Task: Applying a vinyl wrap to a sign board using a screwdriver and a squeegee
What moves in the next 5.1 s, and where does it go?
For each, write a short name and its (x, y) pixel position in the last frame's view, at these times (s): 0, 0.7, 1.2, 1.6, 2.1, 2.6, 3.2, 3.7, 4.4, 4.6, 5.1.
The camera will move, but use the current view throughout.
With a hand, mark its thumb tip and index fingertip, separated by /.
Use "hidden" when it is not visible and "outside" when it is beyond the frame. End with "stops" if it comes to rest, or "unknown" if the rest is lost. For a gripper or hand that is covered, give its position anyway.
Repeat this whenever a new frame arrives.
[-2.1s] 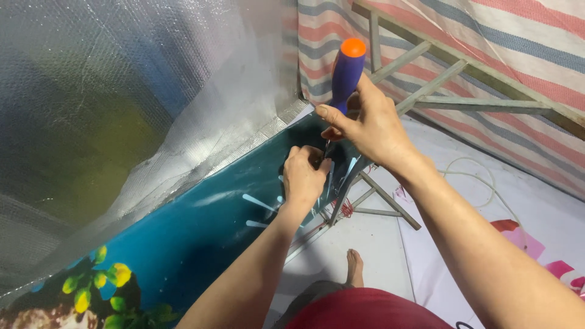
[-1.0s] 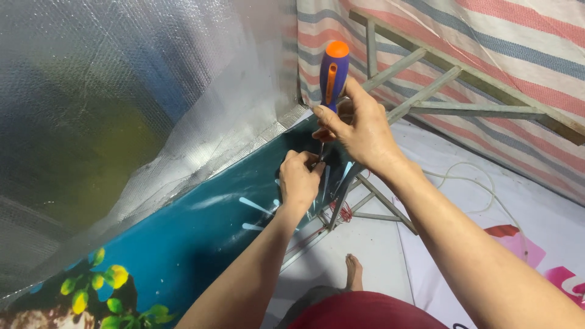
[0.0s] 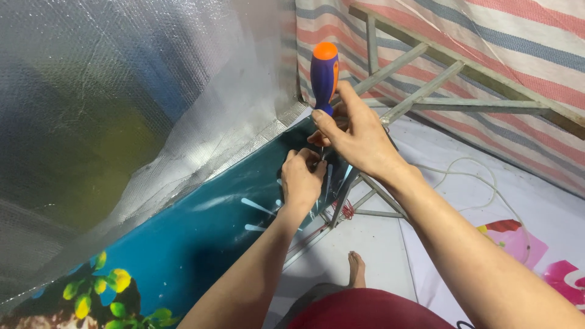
blue and orange screwdriver: (324, 86) (327, 79) (328, 79) (335, 81) (335, 79) (333, 77) (337, 77) (324, 80) (332, 75) (325, 76) (324, 74)
right hand: (311, 115)/(313, 103) (308, 109)/(314, 102) (311, 109)/(313, 98) (310, 109)/(322, 101) (312, 109)/(330, 103) (322, 110)/(317, 97) (320, 110)/(321, 98) (314, 113)/(316, 100) (320, 107)/(322, 93) (316, 107)/(316, 96) (318, 107)/(316, 94)

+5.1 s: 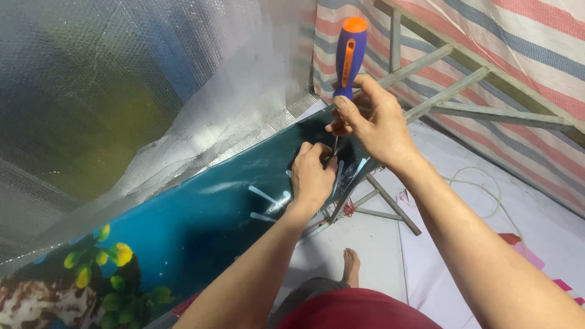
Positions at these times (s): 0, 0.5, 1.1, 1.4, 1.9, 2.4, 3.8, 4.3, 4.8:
right hand: (338, 99)/(336, 85) (336, 99)/(343, 88) (337, 95)/(339, 84) (333, 99)/(346, 87) (335, 98)/(339, 85) (335, 99)/(340, 91) (337, 100)/(345, 88) (338, 97)/(348, 81) (341, 98)/(338, 87)

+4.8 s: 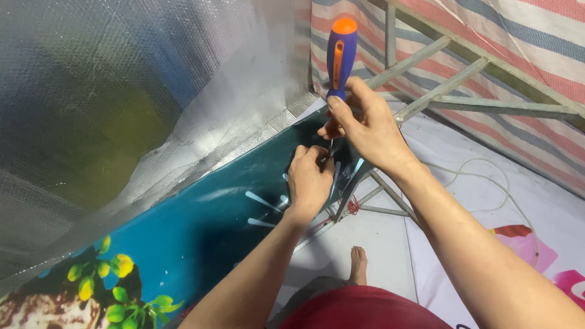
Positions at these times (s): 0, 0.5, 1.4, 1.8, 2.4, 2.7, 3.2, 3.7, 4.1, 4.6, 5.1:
blue and orange screwdriver: (339, 66) (350, 71) (323, 74) (322, 73) (339, 73) (314, 76) (318, 73) (333, 66) (332, 69) (322, 75) (325, 70)
right hand: (330, 100)/(328, 89) (326, 101)/(347, 88) (320, 99)/(318, 94) (317, 99)/(318, 96) (322, 101)/(333, 87) (319, 100)/(310, 92) (323, 96)/(314, 85) (333, 89)/(328, 81) (318, 93)/(334, 87) (317, 99)/(327, 92) (323, 95)/(320, 90)

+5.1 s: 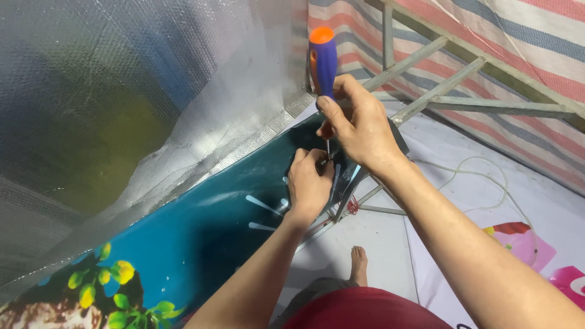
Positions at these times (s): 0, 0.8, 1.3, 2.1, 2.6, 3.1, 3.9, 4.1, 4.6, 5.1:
blue and orange screwdriver: (324, 73) (320, 77) (328, 74) (327, 76) (323, 78) (326, 78) (335, 78) (325, 82) (327, 80) (338, 81)
right hand: (323, 99)/(319, 93) (319, 102)/(317, 97) (323, 101)/(322, 94) (316, 102)/(324, 95) (317, 102)/(317, 87) (319, 104)/(321, 94) (325, 105)/(325, 96) (318, 108)/(318, 101) (319, 105)/(319, 101) (328, 107)/(329, 103)

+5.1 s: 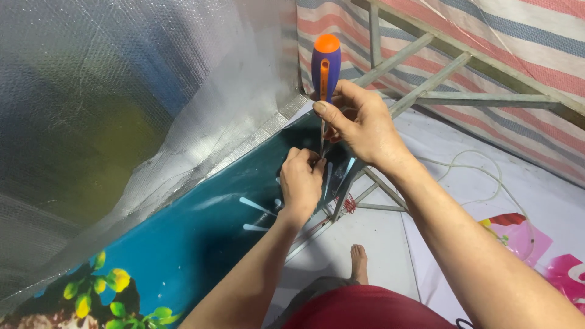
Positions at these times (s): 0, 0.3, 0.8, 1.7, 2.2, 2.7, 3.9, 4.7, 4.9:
blue and orange screwdriver: (324, 80) (322, 80) (323, 77) (417, 39) (371, 132) (372, 139) (369, 141) stops
right hand: (316, 105)/(317, 102) (316, 105)/(316, 101) (316, 105)/(319, 99) (399, 66)/(411, 72) (366, 144)/(369, 130) (367, 152)/(368, 133) (368, 153)/(368, 135) (366, 159)/(365, 134) (366, 160)/(365, 134)

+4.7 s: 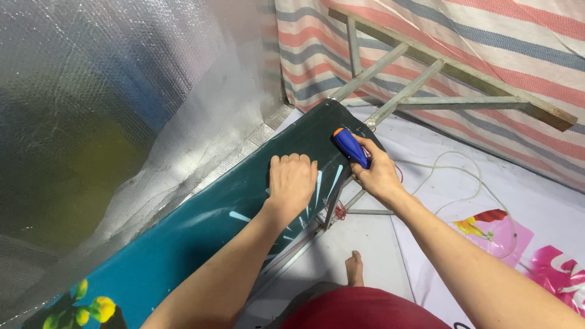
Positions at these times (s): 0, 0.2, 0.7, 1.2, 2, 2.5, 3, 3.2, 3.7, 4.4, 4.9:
blue and orange screwdriver: (355, 152) (353, 151) (354, 152) (355, 152) (331, 173) (328, 186) (330, 183) (333, 181) (329, 184) (176, 227) (129, 305)
left hand: (315, 162)/(304, 172) (315, 161)/(305, 170) (315, 162)/(305, 170) (313, 169)/(311, 167) (316, 204)/(300, 170) (303, 213)/(303, 170) (306, 221)/(310, 170) (306, 222)/(311, 170) (283, 238)/(249, 187) outside outside
right hand: (352, 164)/(350, 140) (352, 165)/(350, 140) (355, 165)/(352, 138) (352, 168)/(349, 140) (326, 187)/(318, 155) (326, 202)/(315, 154) (325, 201)/(315, 153) (329, 198)/(318, 154) (326, 198)/(320, 152) (172, 247)/(173, 236) (134, 318)/(133, 304)

